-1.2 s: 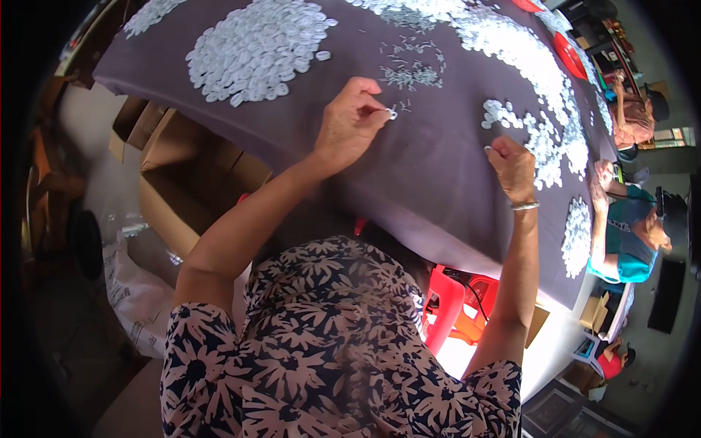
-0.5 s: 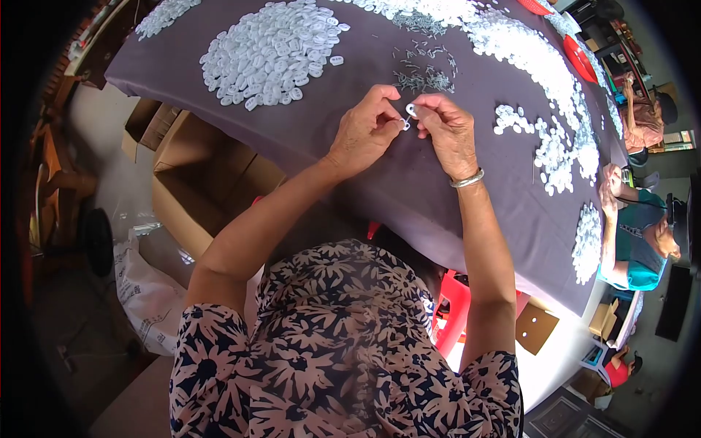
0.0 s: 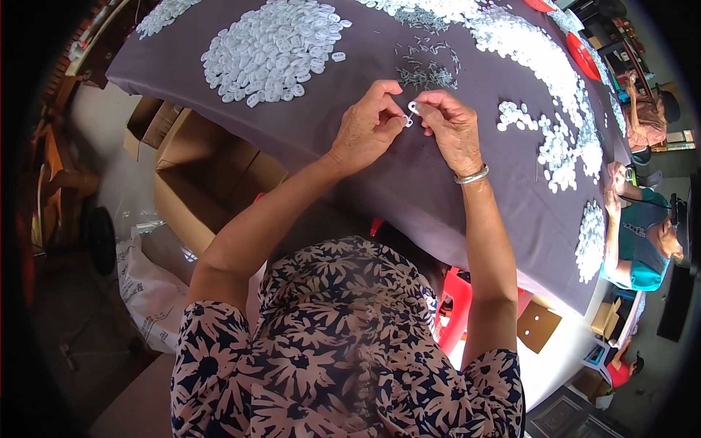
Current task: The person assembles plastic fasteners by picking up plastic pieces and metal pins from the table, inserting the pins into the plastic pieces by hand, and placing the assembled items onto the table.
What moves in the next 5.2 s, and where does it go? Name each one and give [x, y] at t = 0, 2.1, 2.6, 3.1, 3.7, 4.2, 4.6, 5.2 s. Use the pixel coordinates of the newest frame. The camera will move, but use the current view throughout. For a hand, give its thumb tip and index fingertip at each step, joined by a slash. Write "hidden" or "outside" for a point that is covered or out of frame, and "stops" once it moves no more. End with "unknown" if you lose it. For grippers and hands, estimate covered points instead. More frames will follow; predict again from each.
white plastic fastener base: [409, 122] [408, 125] [408, 137] [407, 139] [390, 105] [331, 65] stops
white oval plastic cap: [413, 106] [412, 121] [408, 137] [407, 139] [390, 105] [331, 65] stops
left hand: [402, 120]/[398, 93] [408, 118]/[408, 96] [407, 130]/[421, 113] [405, 133]/[423, 117] [383, 96]/[388, 77] [332, 62]/[326, 60] [375, 87]/[365, 111] [380, 93]/[370, 114]
right hand: [421, 107]/[415, 102] [406, 127]/[412, 113] [397, 142]/[412, 133] [395, 144]/[412, 141] [403, 129]/[425, 135] [418, 114]/[419, 129] [521, 100]/[516, 126] [509, 133]/[511, 130]

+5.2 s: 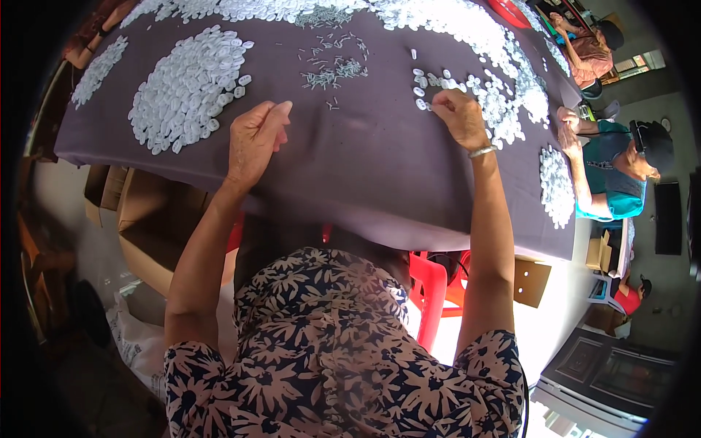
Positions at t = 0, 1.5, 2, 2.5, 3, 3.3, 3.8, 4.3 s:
white plastic fastener base: [429, 107] [311, 112] [316, 117] [310, 120] [304, 115] [306, 117] [324, 123] [325, 124]
small metal pin: hidden hidden hidden hidden hidden [341, 101] [321, 117] [321, 120]
left hand: [287, 104]/[284, 127] [309, 117]/[298, 88] [309, 121]/[304, 93] [304, 123]/[303, 102] [298, 117]/[295, 102] [303, 119]/[296, 100] [317, 126]/[307, 102] [318, 124]/[307, 100]
right hand: [438, 104]/[439, 100] [318, 109]/[312, 108] [323, 115]/[323, 120] [334, 110]/[331, 110] [345, 93]/[348, 90] [345, 97]/[348, 96] [328, 107]/[323, 106] [322, 112]/[320, 114]

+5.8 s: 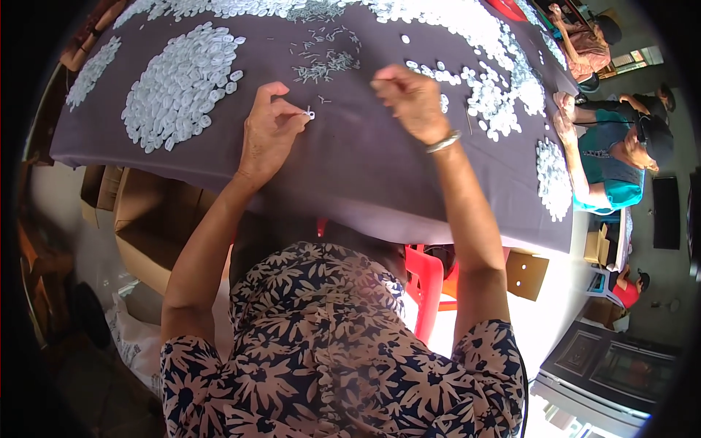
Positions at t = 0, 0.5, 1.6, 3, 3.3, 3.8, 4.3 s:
white plastic fastener base: [310, 114] [310, 115] [318, 120] [315, 117] [314, 118] [317, 120] [316, 130]
white oval plastic cap: [403, 96] [404, 96] [309, 102] [308, 117] [306, 118] [308, 121] [309, 132]
left hand: [302, 118]/[283, 95] [302, 117]/[297, 113] [311, 120]/[300, 91] [308, 122]/[302, 94] [306, 123]/[304, 96] [311, 119]/[306, 91] [309, 124]/[322, 99]
right hand: [372, 85]/[371, 85] [406, 94]/[412, 91] [320, 95]/[314, 94] [316, 127]/[313, 112] [312, 126]/[313, 111] [313, 129]/[311, 110] [305, 139]/[322, 125]

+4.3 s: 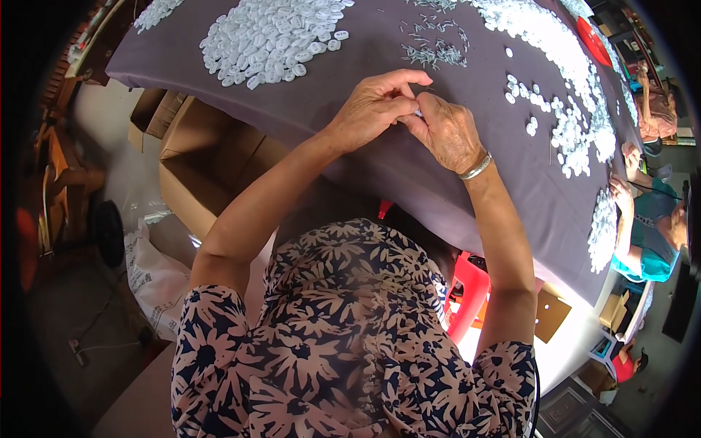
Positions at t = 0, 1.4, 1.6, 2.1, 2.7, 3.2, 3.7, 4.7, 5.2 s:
white plastic fastener base: hidden hidden [525, 127] [508, 111] [476, 87] [417, 87] [418, 88] [414, 91] [400, 87]
left hand: [413, 105]/[431, 85] [351, 52]/[349, 41] [386, 79]/[385, 69] [392, 86]/[390, 77] [401, 84]/[399, 76] [416, 93]/[420, 79] [414, 92]/[419, 76] [411, 94]/[407, 66] [397, 91]/[387, 65]
right hand: [402, 118]/[423, 111] [514, 99]/[517, 99] [530, 126]/[537, 133] [511, 113]/[514, 113] [483, 87]/[477, 85] [427, 88]/[420, 89] [433, 85]/[422, 88] [425, 92]/[420, 92] [466, 75]/[464, 77]

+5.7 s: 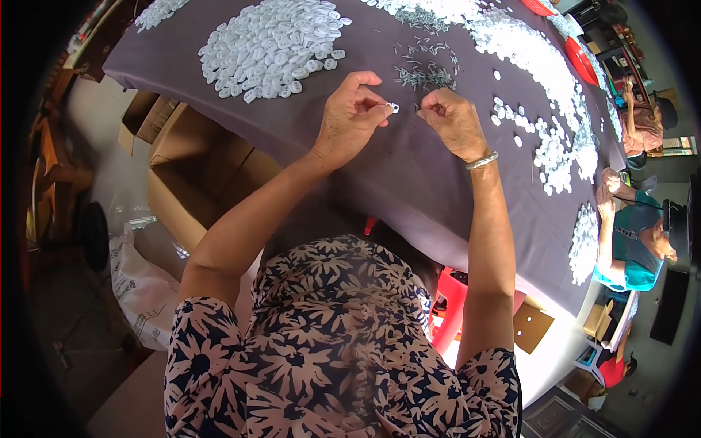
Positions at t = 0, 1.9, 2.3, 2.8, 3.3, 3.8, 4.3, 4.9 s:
white plastic fastener base: [393, 107] [404, 121] [405, 118] [402, 118] [405, 120] [410, 124] stops
small metal pin: [417, 107] [401, 115] [406, 111] [403, 111] [406, 113] [413, 116] [412, 118] hidden
white oval plastic cap: [473, 126] [473, 126] [473, 126] [473, 126] [469, 126] [422, 107] [412, 111] [409, 116]
left hand: [391, 109]/[382, 83] [400, 117]/[384, 93] [402, 118]/[387, 94] [398, 118]/[385, 96] [400, 118]/[390, 95] [406, 123]/[397, 96] stops
right hand: [424, 113]/[427, 112] [407, 108]/[407, 111] [420, 101]/[411, 103] [512, 109]/[508, 107] [469, 125]/[473, 122] [429, 108]/[427, 103] [423, 109]/[420, 104] [420, 113]/[418, 108]

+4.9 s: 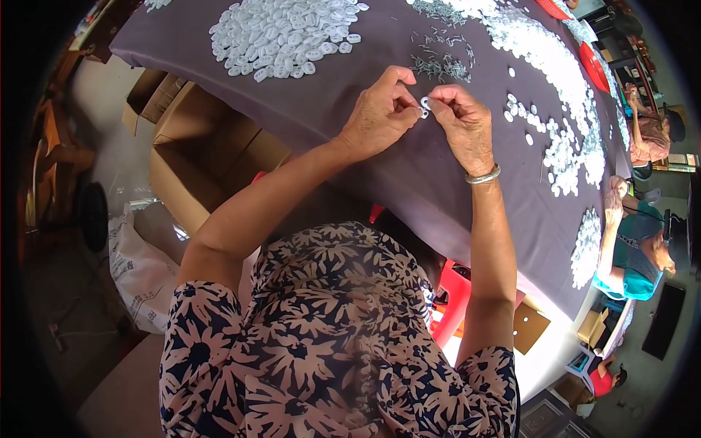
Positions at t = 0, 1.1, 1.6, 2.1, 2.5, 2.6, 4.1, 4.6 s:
white plastic fastener base: [424, 113] [427, 113] [425, 122] [420, 128] [416, 124] [415, 123] hidden hidden
white oval plastic cap: [425, 103] [429, 111] [427, 122] [422, 129] [422, 124] [422, 124] hidden hidden
left hand: [419, 111]/[413, 83] [422, 106]/[423, 83] [422, 115]/[428, 93] [416, 121]/[437, 109] [415, 117]/[435, 106] [413, 114]/[429, 102] [415, 100]/[414, 69] [409, 97]/[409, 71]
right hand: [434, 103]/[432, 98] [421, 116]/[427, 103] [414, 126]/[425, 113] [410, 131]/[426, 131] [407, 125]/[421, 128] [407, 124]/[422, 127] [424, 96]/[423, 99] [421, 99]/[418, 98]

